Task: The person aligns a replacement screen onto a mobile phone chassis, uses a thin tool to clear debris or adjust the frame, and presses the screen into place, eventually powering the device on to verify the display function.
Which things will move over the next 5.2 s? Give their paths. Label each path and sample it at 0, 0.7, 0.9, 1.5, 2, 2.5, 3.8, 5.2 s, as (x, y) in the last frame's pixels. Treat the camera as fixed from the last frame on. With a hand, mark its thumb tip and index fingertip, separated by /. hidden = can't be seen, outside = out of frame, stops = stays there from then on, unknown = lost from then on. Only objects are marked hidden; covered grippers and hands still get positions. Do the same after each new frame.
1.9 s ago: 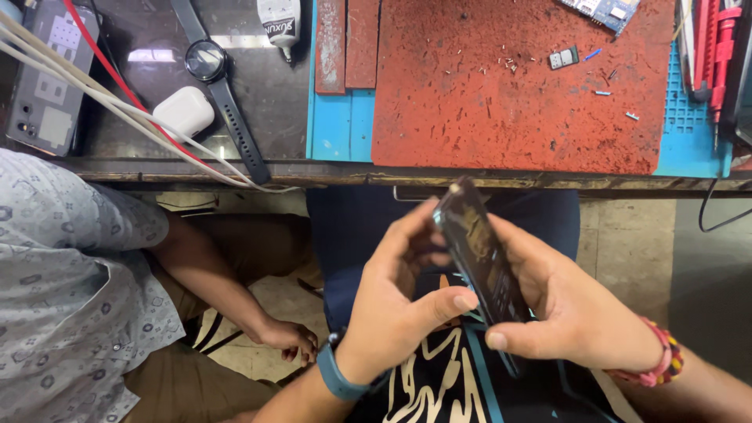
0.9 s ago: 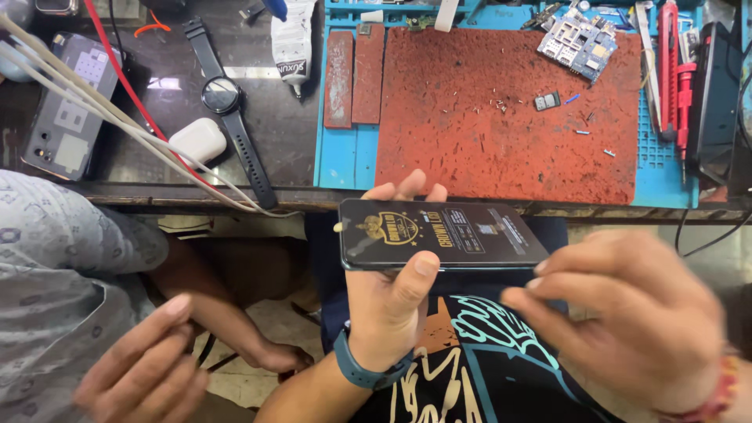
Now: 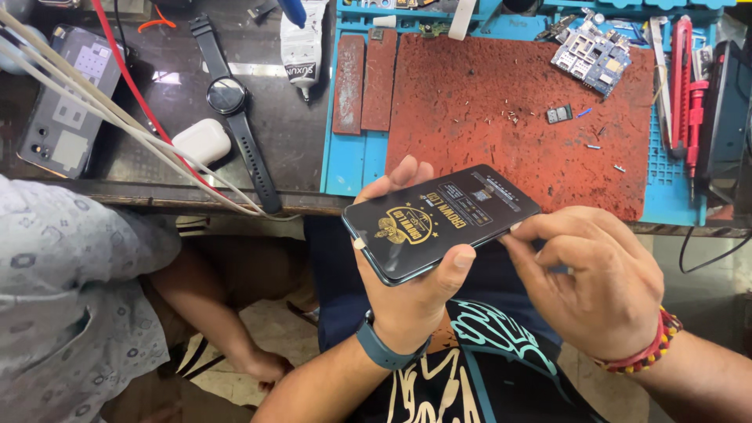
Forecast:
left hand: (464, 252)/(392, 178) (486, 261)/(402, 184) (485, 256)/(401, 187) (458, 242)/(386, 172) (462, 248)/(389, 171) (457, 249)/(384, 173) (439, 241)/(376, 171) (473, 252)/(391, 179)
right hand: (506, 235)/(555, 241) (515, 241)/(558, 222) (503, 248)/(548, 230) (499, 239)/(555, 226) (515, 232)/(563, 221) (504, 242)/(554, 231) (515, 226)/(574, 234) (521, 224)/(575, 211)

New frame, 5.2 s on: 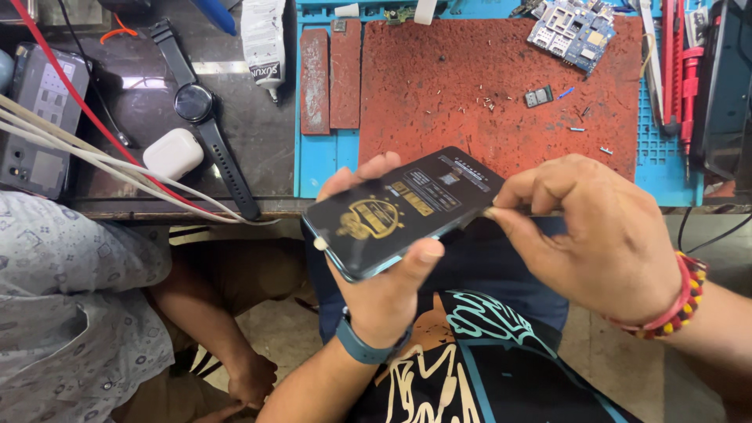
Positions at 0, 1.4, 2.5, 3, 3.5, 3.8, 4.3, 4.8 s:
smartphone with black Crown LCD replacement screen: (405, 211) (409, 231) (425, 260) (425, 262) (424, 263) (426, 265) (426, 265) (417, 265)
left hand: (438, 250)/(355, 178) (334, 251)/(370, 161) (417, 309)/(402, 163) (416, 320)/(402, 167) (408, 315)/(400, 165) (410, 318)/(404, 167) (393, 308)/(402, 167) (374, 298)/(407, 171)
right hand: (497, 215)/(546, 199) (494, 276)/(504, 248) (481, 347)/(493, 327) (481, 346)/(496, 326) (487, 350)/(496, 326) (488, 353)/(497, 327) (491, 352)/(499, 326) (474, 348)/(482, 335)

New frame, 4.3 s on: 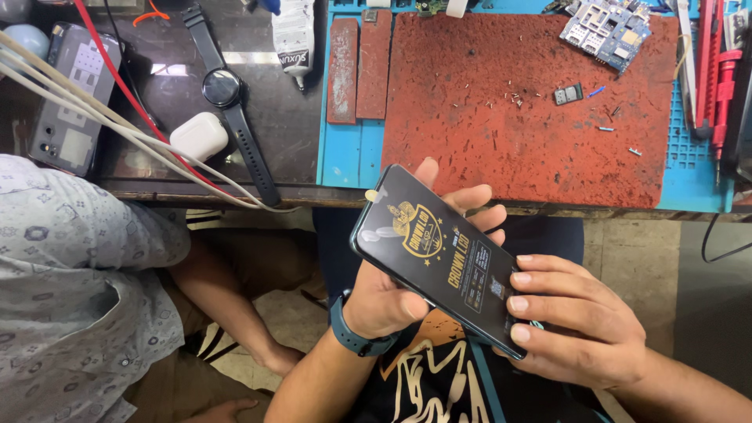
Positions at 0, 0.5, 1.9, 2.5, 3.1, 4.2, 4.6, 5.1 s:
smartphone with black Crown LCD replacement screen: (448, 261) (438, 260) (438, 263) (441, 256) (446, 253) (460, 238) stops
left hand: (418, 299)/(427, 161) (400, 287)/(432, 166) (431, 238)/(461, 224) (395, 219)/(459, 213) (352, 211)/(461, 200) (389, 224)/(473, 190) (394, 225)/(473, 193) (401, 236)/(476, 209)
right hand: (506, 353)/(518, 327) (490, 348)/(500, 334) (478, 315)/(494, 249) (493, 303)/(498, 239) (491, 350)/(477, 303) (512, 284)/(480, 227) (488, 294)/(476, 228) (478, 292)/(476, 228)

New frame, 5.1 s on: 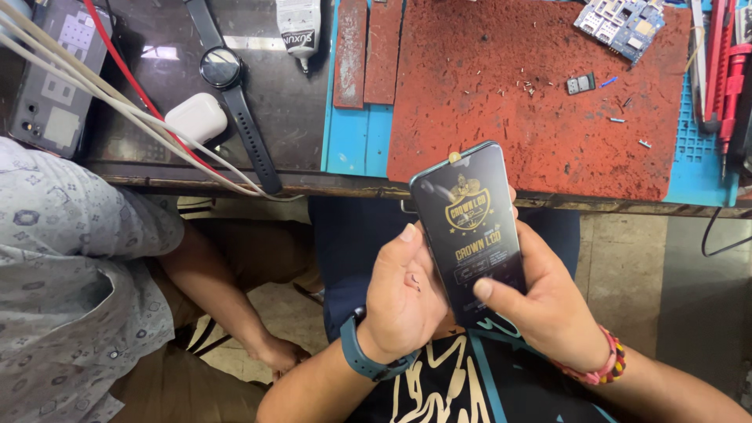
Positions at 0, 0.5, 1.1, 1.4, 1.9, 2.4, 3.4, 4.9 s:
left hand: (410, 226)/(486, 201) (407, 226)/(482, 195) (427, 233)/(490, 209) (424, 221)/(495, 187) (416, 213)/(491, 184) (416, 219)/(490, 187) (422, 244)/(493, 196) (420, 226)/(503, 209)
right hand: (482, 285)/(480, 221) (495, 261)/(475, 218) (542, 256)/(492, 210) (557, 254)/(493, 216) (556, 268)/(485, 225) (548, 266)/(483, 220) (559, 286)/(488, 226) (547, 272)/(521, 210)

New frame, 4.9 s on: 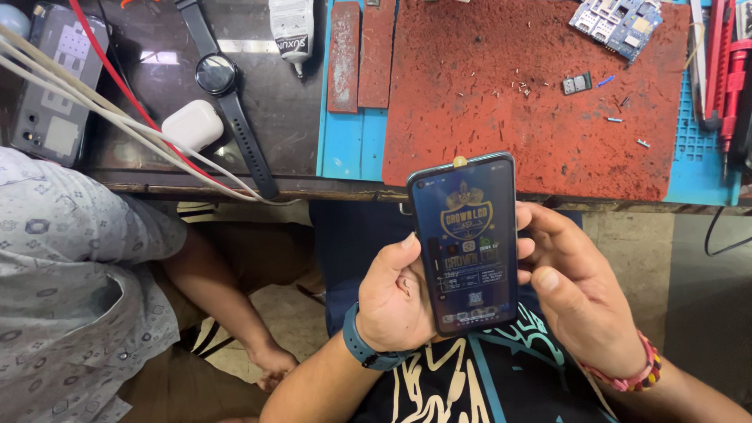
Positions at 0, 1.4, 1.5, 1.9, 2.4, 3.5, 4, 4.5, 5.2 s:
smartphone with black Crown LCD replacement screen: (465, 242) (449, 225) (449, 226) (450, 227) (450, 238) (468, 247) (513, 259) (506, 268) (530, 271)
left hand: (416, 229)/(500, 210) (397, 220)/(466, 175) (396, 219)/(467, 176) (382, 217)/(465, 173) (433, 230)/(477, 193) (476, 265)/(494, 218) (457, 290)/(509, 229) (446, 294)/(472, 250) (493, 315)/(487, 277)
right hand: (545, 272)/(519, 209) (478, 314)/(475, 237) (478, 310)/(473, 240) (476, 311)/(472, 242) (501, 312)/(519, 225) (522, 285)/(539, 221) (534, 287)/(548, 253) (553, 297)/(559, 273) (619, 254)/(622, 242)

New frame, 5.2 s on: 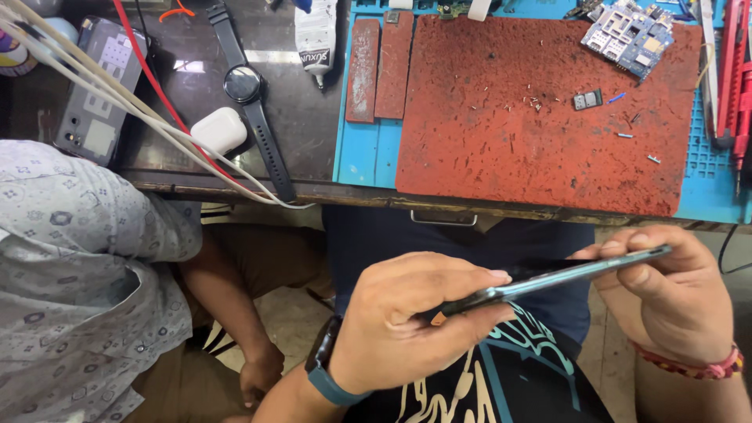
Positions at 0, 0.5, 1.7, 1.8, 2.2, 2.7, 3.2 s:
smartphone with black Crown LCD replacement screen: (543, 281) (530, 300) (525, 274) (526, 275) (529, 279) (518, 277) (509, 274)
left hand: (505, 321)/(500, 282) (538, 320)/(532, 268) (464, 269)/(482, 244) (464, 273)/(482, 247) (460, 279)/(483, 248) (464, 275)/(462, 230) (455, 268)/(442, 214)
right hand: (635, 269)/(638, 257) (589, 272)/(576, 249) (580, 290)/(587, 256) (582, 292)/(588, 256) (585, 293)/(593, 261) (581, 291)/(581, 246) (594, 267)/(555, 245)

